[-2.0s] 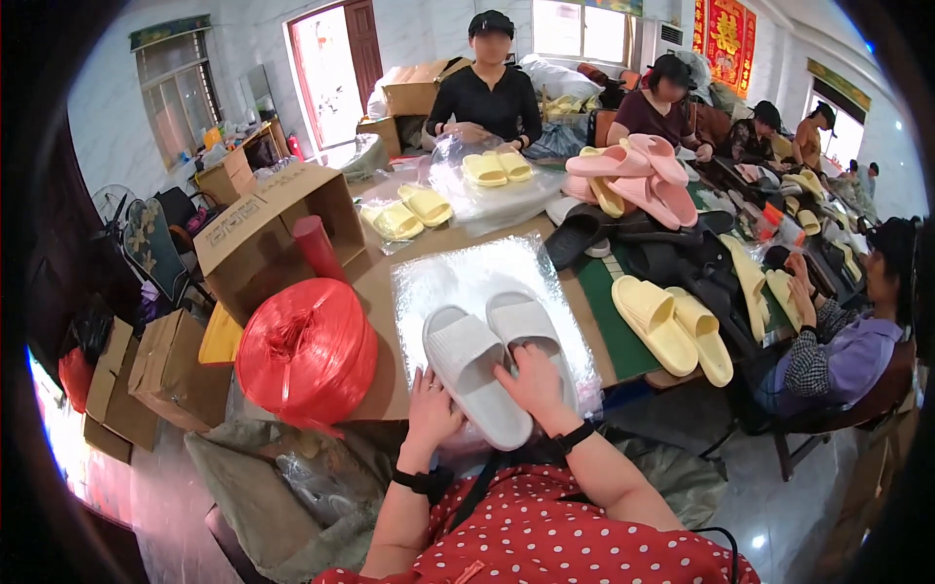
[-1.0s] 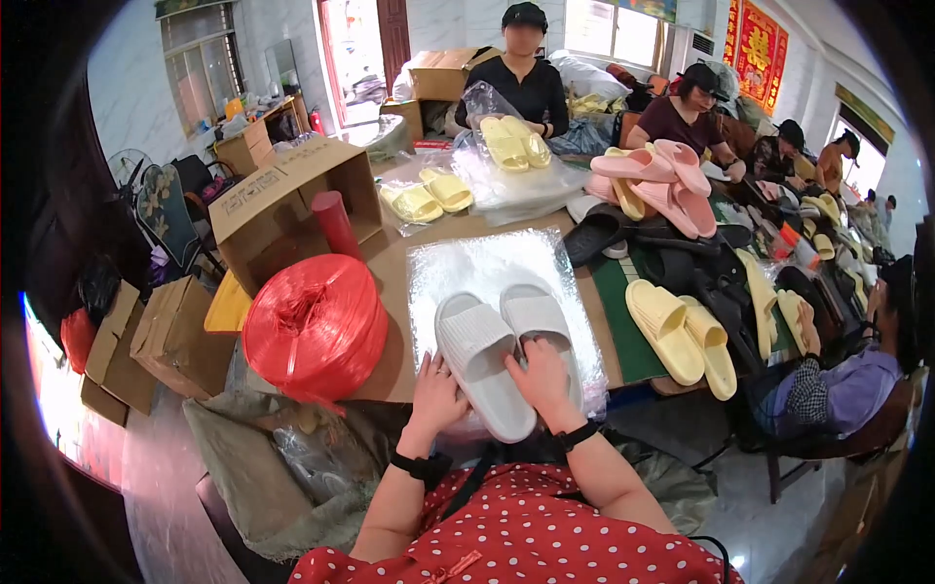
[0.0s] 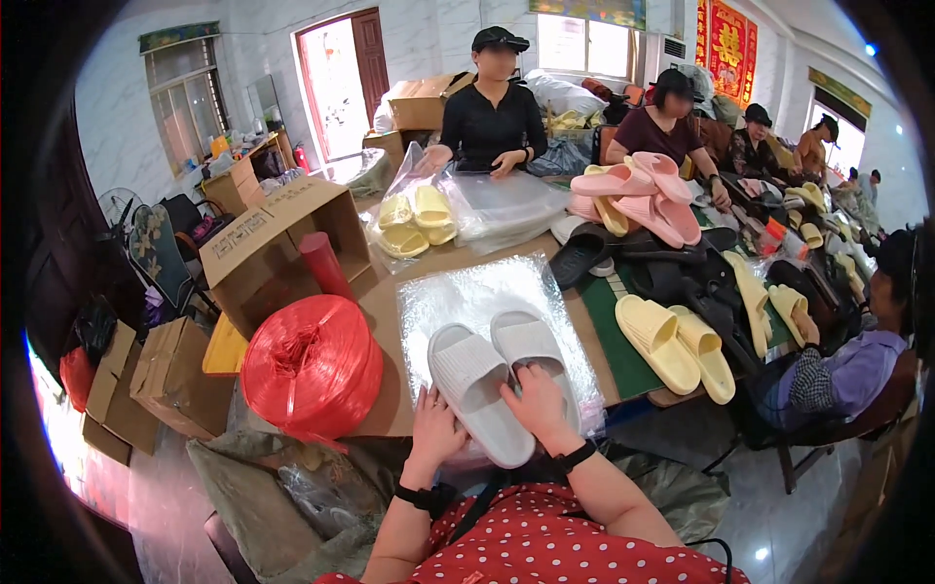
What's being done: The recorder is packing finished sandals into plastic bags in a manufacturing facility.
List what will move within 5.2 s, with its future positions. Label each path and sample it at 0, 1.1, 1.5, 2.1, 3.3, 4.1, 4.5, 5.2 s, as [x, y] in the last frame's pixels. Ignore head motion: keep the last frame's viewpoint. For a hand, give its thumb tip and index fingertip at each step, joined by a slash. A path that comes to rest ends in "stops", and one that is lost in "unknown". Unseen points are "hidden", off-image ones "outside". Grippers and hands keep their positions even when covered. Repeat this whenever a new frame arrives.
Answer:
pair of grey sandals: [503, 384] [502, 385] [500, 383] [501, 385] [658, 359] [591, 390] [532, 434] [552, 426]
clear plastic bag: [486, 314] [486, 314] [486, 314] [486, 314] [486, 314] [487, 360] [490, 349] [487, 348]
right hand: [503, 387]/[515, 373] [502, 389]/[515, 376] [502, 386]/[517, 373] [504, 388]/[518, 377] [666, 375]/[658, 360] [611, 411]/[611, 391] [553, 443]/[558, 431] [553, 434]/[561, 424]

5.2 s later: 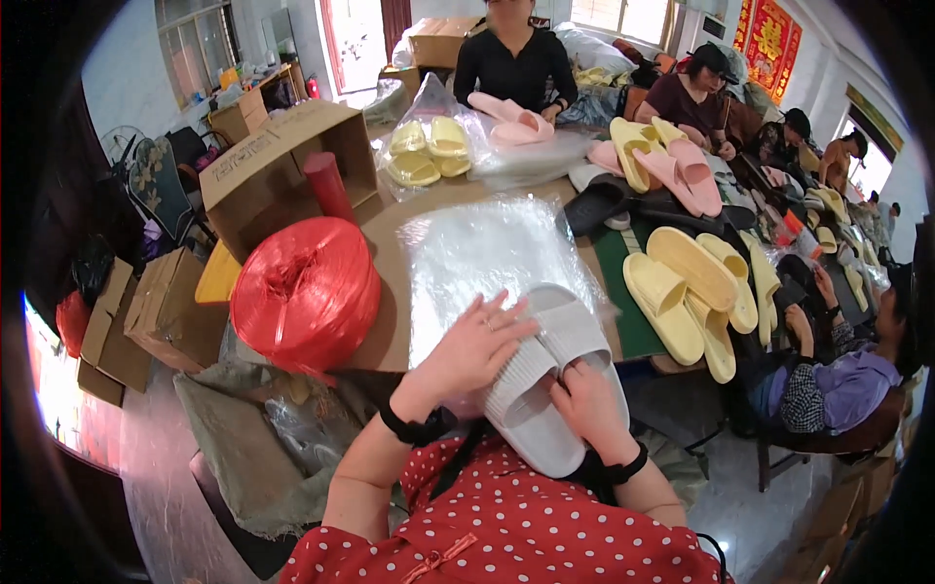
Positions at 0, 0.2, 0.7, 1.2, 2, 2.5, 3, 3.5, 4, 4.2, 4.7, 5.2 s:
pair of grey sandals: [552, 377] [540, 362] [506, 285] [496, 278] [498, 288] [498, 288] [500, 276] [493, 284] stops
left hand: [511, 345]/[532, 323] [528, 366]/[554, 342] [530, 389]/[560, 368] [476, 377]/[496, 344] [436, 337]/[437, 365] [428, 353]/[428, 357] [414, 324]/[418, 319] [422, 339]/[422, 311] [464, 337]/[457, 304] [463, 338]/[455, 305] [462, 341]/[452, 307] [462, 339]/[429, 306]
right hand: [551, 385]/[560, 376] [547, 373]/[553, 363] [512, 311]/[515, 301] [490, 309]/[506, 276] [574, 332]/[585, 339] [586, 349]/[579, 343] [602, 305]/[598, 300] [572, 320]/[574, 294] [532, 333]/[549, 300] [541, 334]/[564, 305] [497, 342]/[515, 303] [522, 333]/[556, 310]

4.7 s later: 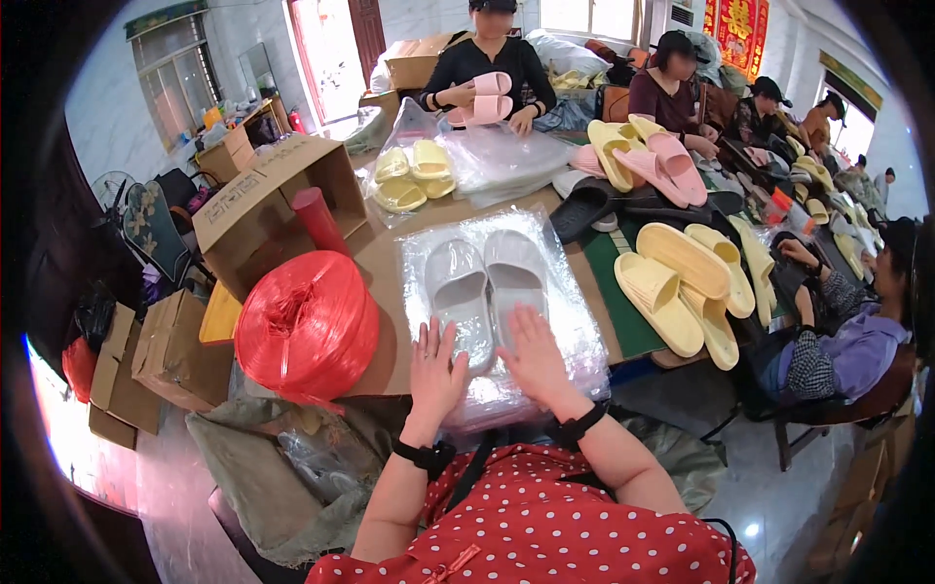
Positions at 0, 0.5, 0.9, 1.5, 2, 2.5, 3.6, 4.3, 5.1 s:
pair of grey sandals: [488, 296] [488, 296] [487, 297] [489, 271] [497, 271] [364, 319] hidden hidden hidden
clear plastic bag: [491, 301] [491, 301] [490, 301] [489, 268] [497, 264] [354, 311] hidden hidden hidden
left hand: [463, 358]/[450, 325] [462, 356]/[428, 327] [464, 359]/[431, 326] [466, 356]/[435, 311] [484, 365]/[473, 331] [384, 400]/[357, 372] [343, 429]/[351, 428] [347, 415]/[344, 406] [489, 382]/[481, 349]
right hand: [497, 355]/[511, 315] [521, 343]/[552, 317] [529, 347]/[550, 318] [536, 341]/[557, 304] [531, 344]/[552, 309] [530, 356]/[536, 319] [536, 351]/[544, 335] [648, 314]/[668, 294] [686, 315]/[695, 314]

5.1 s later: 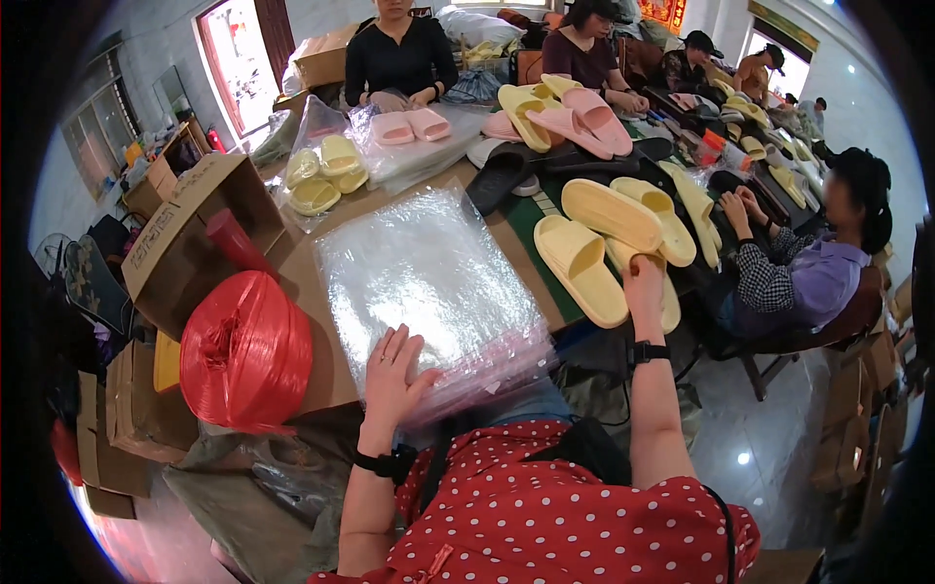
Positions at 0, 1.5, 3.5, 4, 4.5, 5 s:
pair of yellow sandals: [609, 277] [569, 249] [438, 328] stops
right hand: [627, 268]/[636, 265] [583, 240]/[594, 253] [435, 328]/[448, 311] stops

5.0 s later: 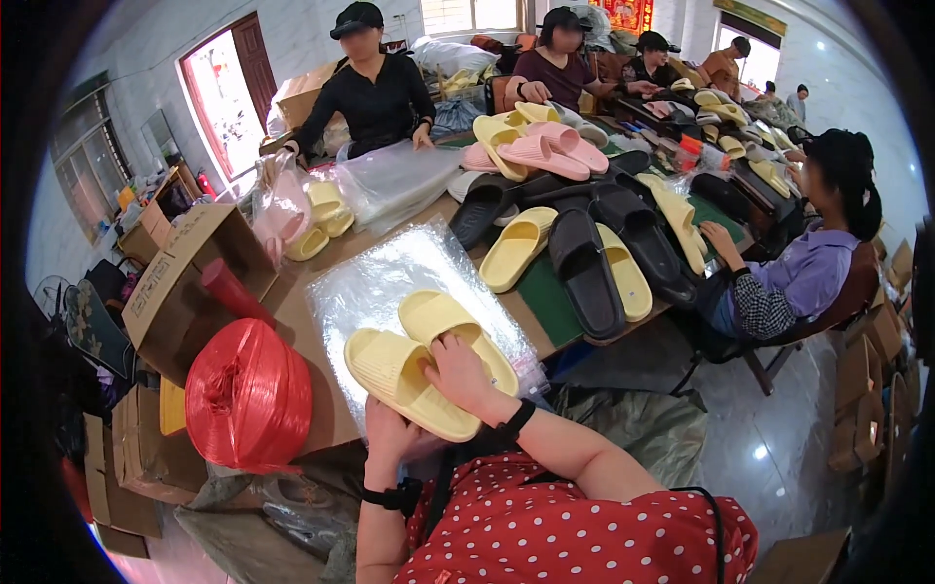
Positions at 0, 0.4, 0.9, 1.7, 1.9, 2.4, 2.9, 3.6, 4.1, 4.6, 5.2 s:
pair of yellow sandals: [431, 365] [435, 361] [570, 306] [539, 331] [524, 340] [468, 400] [484, 392] [411, 315] [407, 326] stops
clear plastic bag: [405, 295] [405, 295] [405, 295] [415, 336] [410, 336] [408, 321] [404, 324] [418, 335] stops
left hand: [424, 408]/[411, 387] [428, 413]/[414, 387] [450, 397]/[426, 360] [428, 393]/[419, 366] [416, 383]/[416, 365] [391, 356]/[399, 336] [428, 378]/[443, 356] [432, 415]/[453, 390] [384, 427]/[367, 398] [365, 459]/[346, 399] [322, 526]/[318, 490]
right hand: [425, 366]/[434, 351] [430, 360]/[441, 352] [585, 306]/[588, 292] [557, 331]/[565, 305] [543, 342]/[549, 314] [489, 406]/[484, 381] [483, 389]/[490, 378] [414, 319]/[420, 309] [435, 394]/[425, 371] [473, 397]/[472, 388] [460, 347]/[463, 345]

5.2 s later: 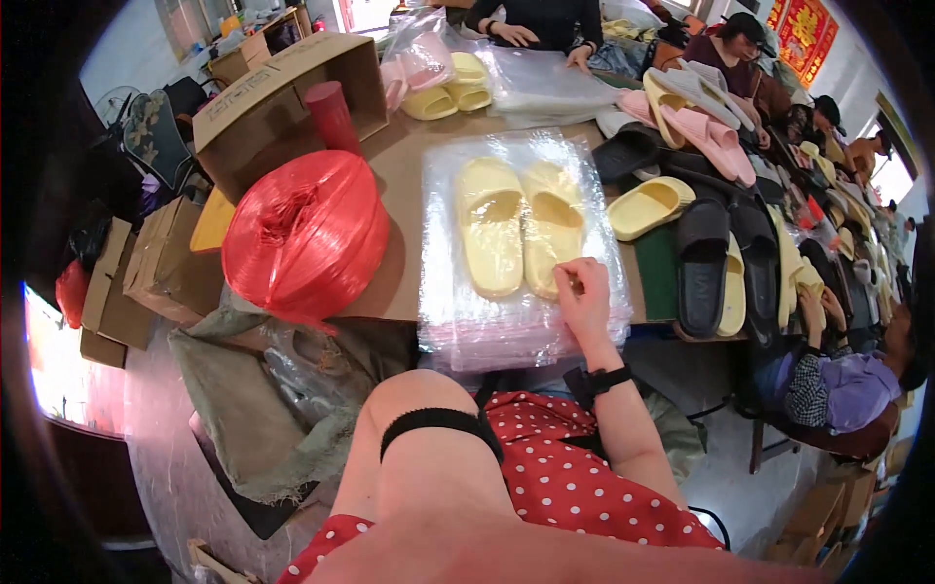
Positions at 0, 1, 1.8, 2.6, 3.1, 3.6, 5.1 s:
left hand: [399, 451]/[410, 397] [425, 391]/[448, 329] [416, 377]/[447, 307] [441, 319]/[460, 267] [453, 329]/[467, 286] [458, 347]/[471, 330] [469, 360]/[459, 331]
right hand: [555, 273]/[560, 273] [551, 275]/[556, 273] [553, 273]/[558, 272] [615, 314]/[598, 288] [615, 324]/[611, 312] [619, 322]/[612, 309] [615, 287]/[609, 296]

